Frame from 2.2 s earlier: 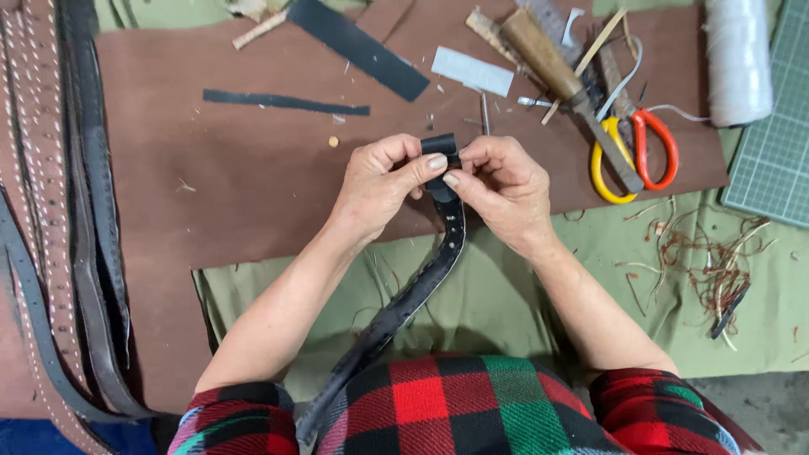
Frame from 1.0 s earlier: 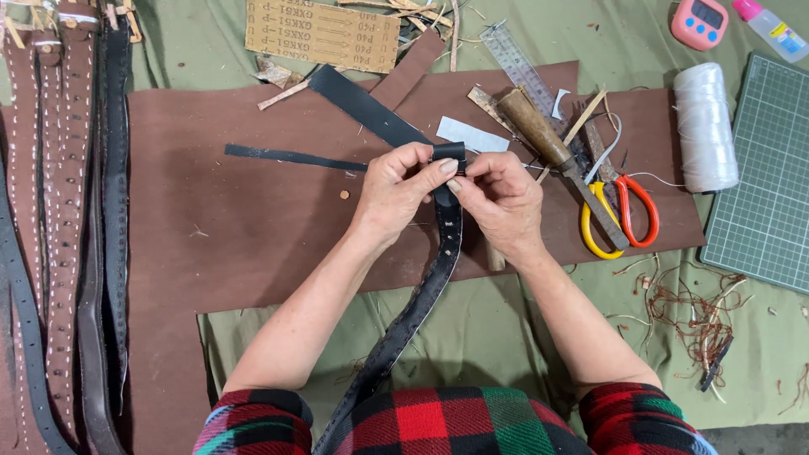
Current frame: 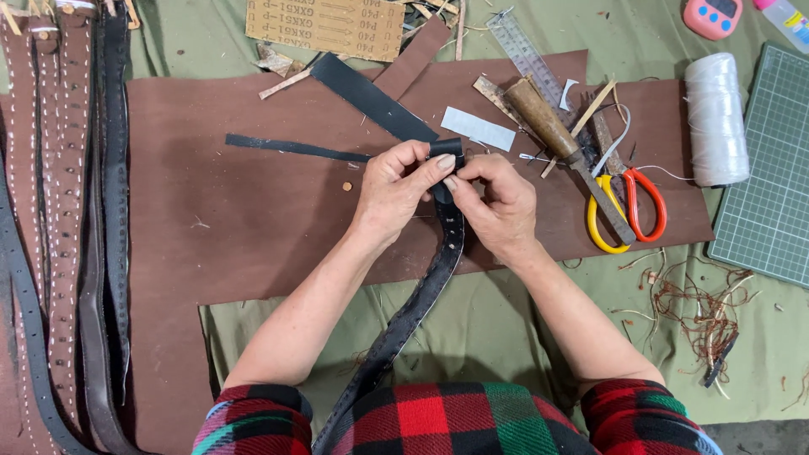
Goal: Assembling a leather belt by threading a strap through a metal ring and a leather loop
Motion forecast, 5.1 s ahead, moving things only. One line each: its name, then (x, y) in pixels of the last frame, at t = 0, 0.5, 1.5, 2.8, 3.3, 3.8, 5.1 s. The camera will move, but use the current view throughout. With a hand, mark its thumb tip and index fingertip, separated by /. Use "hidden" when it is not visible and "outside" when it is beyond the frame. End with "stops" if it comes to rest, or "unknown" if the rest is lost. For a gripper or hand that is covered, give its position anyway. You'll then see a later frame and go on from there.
black leather belt with folded end: (442, 267) (444, 266) (445, 266) (453, 271) (454, 272) (454, 269) (451, 282)
thin brown thread: hidden (460, 163) (461, 171) (468, 180) (470, 176) (469, 162) (428, 192)
left hand: (449, 158)/(443, 160) (456, 165)/(445, 173) (455, 165)/(453, 158) (457, 173)/(457, 176) (461, 171)/(460, 174) (454, 175)/(456, 168) (426, 167)/(421, 170)
right hand: (452, 179)/(465, 172) (466, 167)/(464, 165) (472, 169)/(469, 169) (485, 171)/(487, 166) (480, 177)/(473, 168) (475, 166)/(470, 161) (459, 198)/(458, 192)

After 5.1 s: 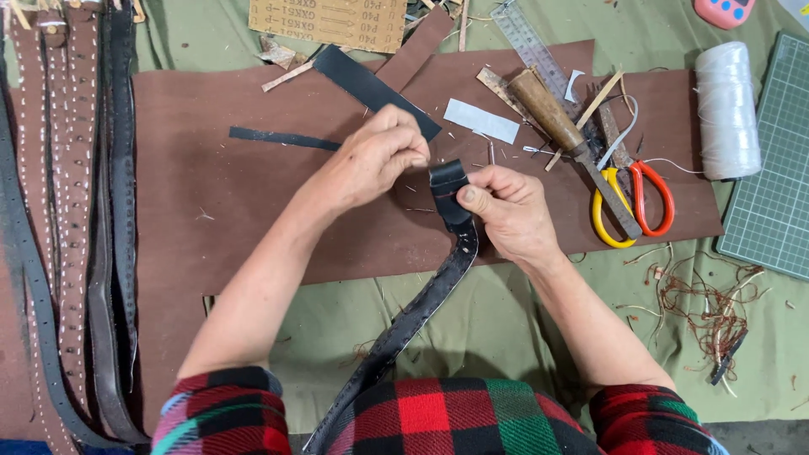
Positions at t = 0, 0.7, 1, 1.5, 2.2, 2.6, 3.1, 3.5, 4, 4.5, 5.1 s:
thin brown thread: (427, 185) (436, 195) (439, 199) (446, 207) (408, 189) (447, 179) (428, 180) (426, 177) (438, 189) (441, 199) (439, 192)
left hand: (425, 159)/(420, 162) (468, 179)/(452, 176) (469, 182)/(452, 177) (441, 192)/(436, 194) (361, 157)/(360, 142) (441, 191)/(439, 179) (434, 168)/(440, 179) (433, 169)/(435, 183) (434, 168)/(435, 172) (468, 172)/(470, 154) (452, 118)/(446, 115)
right hand: (458, 190)/(457, 184) (432, 213)/(438, 206) (435, 201)/(449, 198) (443, 188)/(445, 188) (469, 165)/(466, 165) (464, 169)/(462, 168) (461, 172)/(460, 168) (461, 176)/(460, 174) (457, 183)/(457, 180) (448, 196)/(454, 197) (449, 188)/(454, 187)

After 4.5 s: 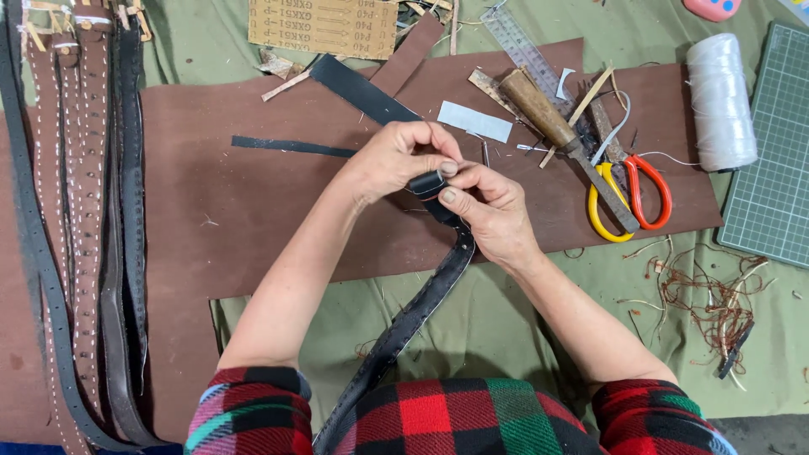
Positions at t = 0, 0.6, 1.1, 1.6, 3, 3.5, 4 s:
black leather belt with folded end: (451, 270) (454, 274) (453, 272) (453, 276) (454, 292) (440, 308) (443, 306)
thin brown thread: (432, 197) (432, 191) (444, 179) (459, 172) (468, 197) (481, 223) (476, 217)
left hand: (458, 170)/(459, 152) (441, 118)/(437, 116) (441, 182)/(432, 173) (437, 181)/(438, 174) (442, 198)/(442, 190) (475, 226)/(472, 210) (487, 235)/(480, 216)
right hand: (439, 194)/(446, 194) (440, 185)/(445, 185) (448, 175)/(451, 179) (450, 182)/(457, 185) (500, 186)/(492, 179) (481, 192)/(485, 186) (452, 193)/(485, 184)

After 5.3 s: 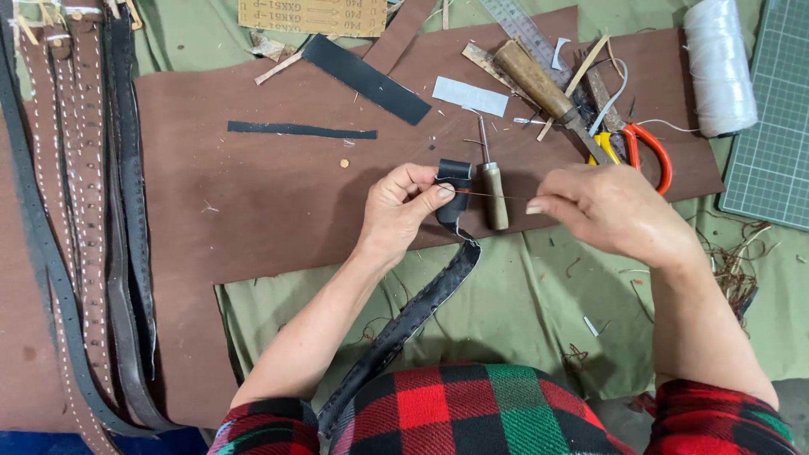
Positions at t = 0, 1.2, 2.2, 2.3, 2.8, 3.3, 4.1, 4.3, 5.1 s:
thin brown thread: (480, 195) (505, 232) (483, 196) (490, 201) (496, 199) (488, 195) (472, 189) (475, 190) (480, 199)
left hand: (449, 191)/(444, 180) (499, 234)/(495, 209) (469, 204)/(463, 188) (479, 207)/(472, 191) (490, 203)/(481, 183) (459, 196)/(449, 178) (456, 181)/(440, 162) (452, 181)/(436, 164) (468, 195)/(455, 179)
right hand: (534, 204)/(562, 210) (449, 169)/(459, 169) (522, 144)/(533, 147) (513, 126)/(533, 124) (440, 144)/(449, 135) (433, 214)/(445, 222) (494, 228)/(498, 227) (494, 227)/(496, 233) (500, 189)/(464, 146)

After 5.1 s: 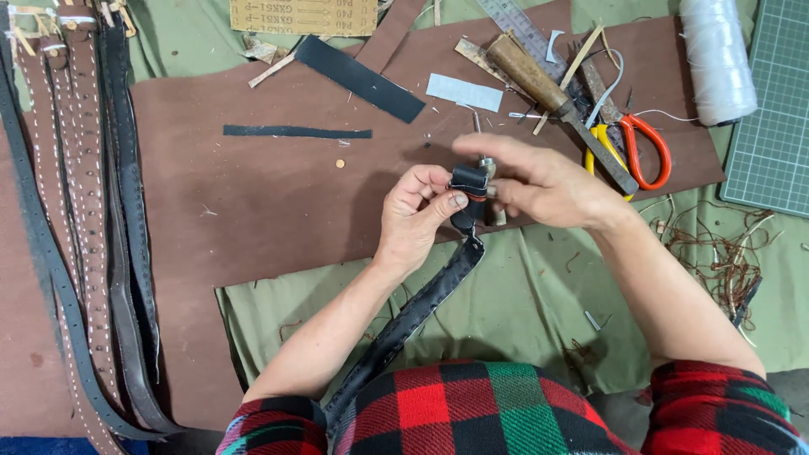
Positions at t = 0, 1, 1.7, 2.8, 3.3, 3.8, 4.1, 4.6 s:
black leather belt with folded end: (454, 274) (458, 285) (458, 278) (466, 274) (467, 272) (471, 266) (475, 267) (474, 273)
thin brown thread: (477, 197) (460, 183) (465, 188) (466, 180) (463, 181) (455, 172) (471, 164) (448, 181)
left hand: (464, 194)/(451, 178) (435, 191)/(426, 176) (454, 189)/(437, 175) (451, 174)/(445, 160) (442, 178)/(445, 174) (427, 187)/(430, 188) (428, 211)/(436, 211) (398, 177)/(401, 177)
right hand: (496, 187)/(458, 145) (489, 175)/(484, 191) (469, 199)/(470, 182) (467, 184)/(470, 178) (474, 184)/(477, 182) (478, 169)/(482, 169) (482, 168)/(487, 169) (476, 178)/(482, 175)

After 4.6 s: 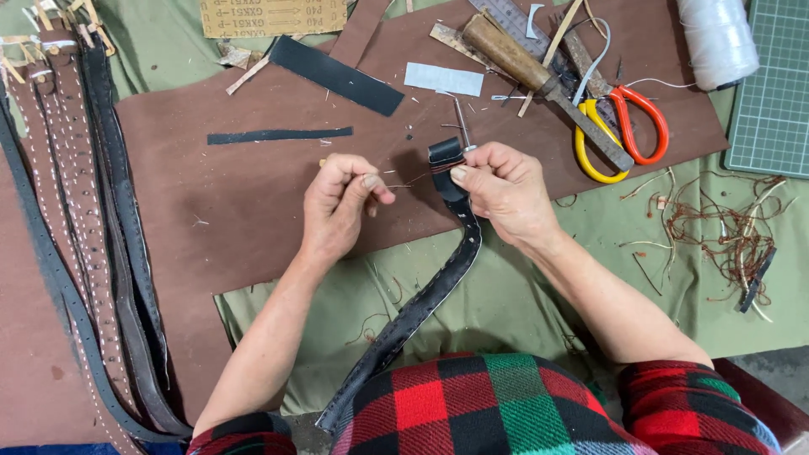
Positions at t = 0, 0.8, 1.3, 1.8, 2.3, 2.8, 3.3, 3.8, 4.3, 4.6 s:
thin brown thread: (422, 174) (440, 166) (445, 171) (442, 167) (439, 165) (440, 167) (437, 172) (427, 167) (423, 172) (421, 175)
left hand: (370, 174)/(374, 173) (435, 178)/(436, 172) (432, 184)/(432, 186) (428, 178)/(428, 182) (428, 176)/(427, 177) (431, 177)/(429, 180) (433, 184)/(430, 181) (383, 190)/(388, 187) (441, 157)/(436, 170) (460, 156)/(443, 153)
right hand: (453, 169)/(459, 165) (448, 175)/(451, 166) (468, 161)/(467, 155) (467, 159)/(465, 156) (452, 183)/(456, 164) (448, 170)/(469, 167) (442, 170)/(461, 170) (452, 162)/(470, 163) (440, 176)/(457, 176) (438, 178)/(456, 181)

